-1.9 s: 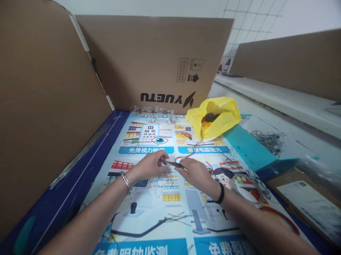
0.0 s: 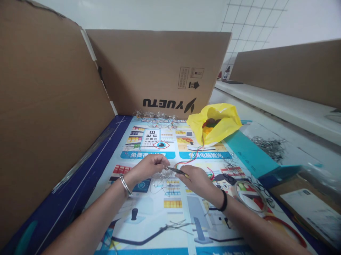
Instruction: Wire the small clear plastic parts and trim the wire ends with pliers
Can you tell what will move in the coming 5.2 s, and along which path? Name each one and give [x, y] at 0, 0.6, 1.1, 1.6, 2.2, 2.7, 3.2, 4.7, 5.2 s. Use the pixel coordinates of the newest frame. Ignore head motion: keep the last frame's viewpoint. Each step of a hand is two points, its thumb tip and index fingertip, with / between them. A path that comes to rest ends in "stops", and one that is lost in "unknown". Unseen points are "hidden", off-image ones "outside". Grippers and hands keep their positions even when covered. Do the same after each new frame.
yellow-handled pliers: [181, 173] [182, 177] [180, 180] [181, 180] [180, 176] [183, 178] [183, 178] [182, 178] [182, 175]
cluster of wired clear plastic parts: [162, 180] [164, 173] [167, 176] stops
left hand: [164, 167]/[169, 167] [160, 159]/[168, 158] [163, 161]/[169, 159] [165, 162]/[169, 161] stops
right hand: [178, 174]/[181, 176] [180, 169]/[179, 183] [180, 169]/[175, 183] [178, 169]/[176, 184] [178, 172]/[177, 184] [180, 170]/[180, 184] [179, 171]/[179, 184] [180, 170]/[179, 185] [182, 171]/[182, 184]

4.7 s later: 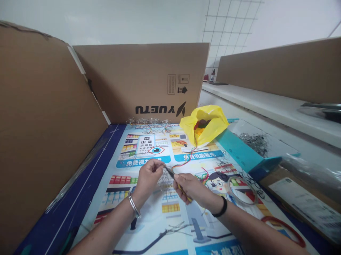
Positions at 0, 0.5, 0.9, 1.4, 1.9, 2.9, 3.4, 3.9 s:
right hand: [174, 174]/[175, 188] [176, 175]/[178, 187] [175, 175]/[178, 189] [176, 175]/[178, 188] [177, 179]/[182, 182] [177, 177]/[180, 188] [176, 178]/[180, 187] [176, 180]/[181, 183]

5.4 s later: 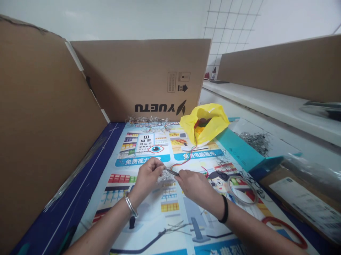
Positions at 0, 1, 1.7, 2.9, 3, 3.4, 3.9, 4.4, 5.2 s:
yellow-handled pliers: [176, 174] [178, 178] [179, 176] [180, 186] [179, 184] [181, 171] [180, 173] [184, 170] [178, 174]
cluster of wired clear plastic parts: [164, 180] [169, 188] [167, 184] [164, 182] [164, 181] [165, 181] [165, 183] [166, 183] [166, 186]
left hand: [163, 166]/[162, 168] [162, 175]/[169, 178] [164, 170]/[168, 171] [164, 166]/[164, 168] [163, 165]/[164, 168] [164, 166]/[166, 170] [166, 167]/[167, 170] stops
right hand: [177, 178]/[182, 180] [182, 182]/[187, 182] [180, 178]/[186, 180] [177, 176]/[176, 192] [177, 178]/[178, 191] [182, 174]/[185, 172] [181, 177]/[184, 173] [184, 174]/[186, 172] [180, 178]/[181, 175]

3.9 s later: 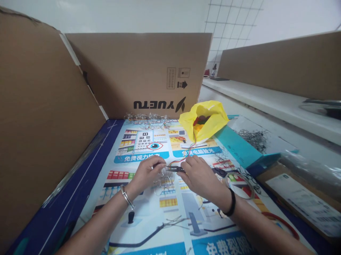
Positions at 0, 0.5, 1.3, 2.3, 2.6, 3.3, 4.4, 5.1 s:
yellow-handled pliers: [178, 169] [182, 167] [176, 171] [179, 171] [177, 173] [180, 166] [168, 175] [173, 164]
cluster of wired clear plastic parts: [164, 179] [165, 179] [164, 183] [164, 182] [164, 183] [163, 176] [154, 172] [156, 170]
left hand: [164, 164]/[166, 166] [164, 166]/[166, 169] [163, 166]/[166, 169] [164, 166]/[165, 169] [165, 166]/[166, 170] [161, 162]/[162, 166] [155, 158]/[155, 161] [154, 157]/[154, 161]
right hand: [180, 173]/[183, 170] [182, 171]/[185, 169] [178, 174]/[180, 172] [179, 173]/[185, 178] [178, 175]/[183, 180] [180, 168]/[182, 174] [169, 176]/[174, 174] [173, 166]/[176, 168]

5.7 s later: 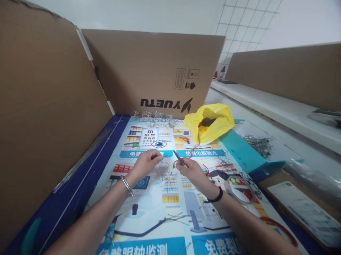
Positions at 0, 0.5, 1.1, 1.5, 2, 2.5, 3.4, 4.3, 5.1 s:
yellow-handled pliers: [181, 160] [179, 162] [185, 175] [177, 183] [173, 182] [176, 183] [184, 178] [185, 183] [186, 182]
small clear plastic part with wire: hidden hidden hidden hidden hidden hidden [174, 180] [174, 166] [172, 169]
left hand: [162, 157]/[161, 161] [160, 160]/[160, 163] [157, 159]/[156, 162] [158, 161]/[157, 163] [159, 161]/[158, 163] [161, 156]/[160, 159] [176, 182]/[178, 183] [173, 164]/[174, 167] [176, 168]/[179, 170]
right hand: [177, 165]/[177, 168] [177, 167]/[176, 168] [183, 177]/[188, 177] [183, 184]/[185, 184] [182, 178]/[182, 180] [185, 180]/[185, 182] [194, 174]/[192, 171] [183, 184]/[183, 200] [184, 185]/[185, 201]

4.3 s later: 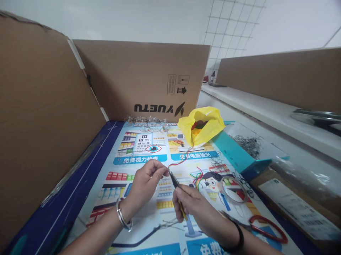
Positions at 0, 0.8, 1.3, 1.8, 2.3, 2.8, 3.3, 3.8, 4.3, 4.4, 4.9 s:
small clear plastic part with wire: [166, 170] [165, 173] [167, 177] stops
left hand: [164, 168]/[166, 171] [168, 172]/[172, 174] [167, 174]/[167, 180] stops
right hand: [175, 188]/[176, 204] [177, 188]/[178, 205] [180, 191]/[187, 199] [177, 189]/[179, 204] stops

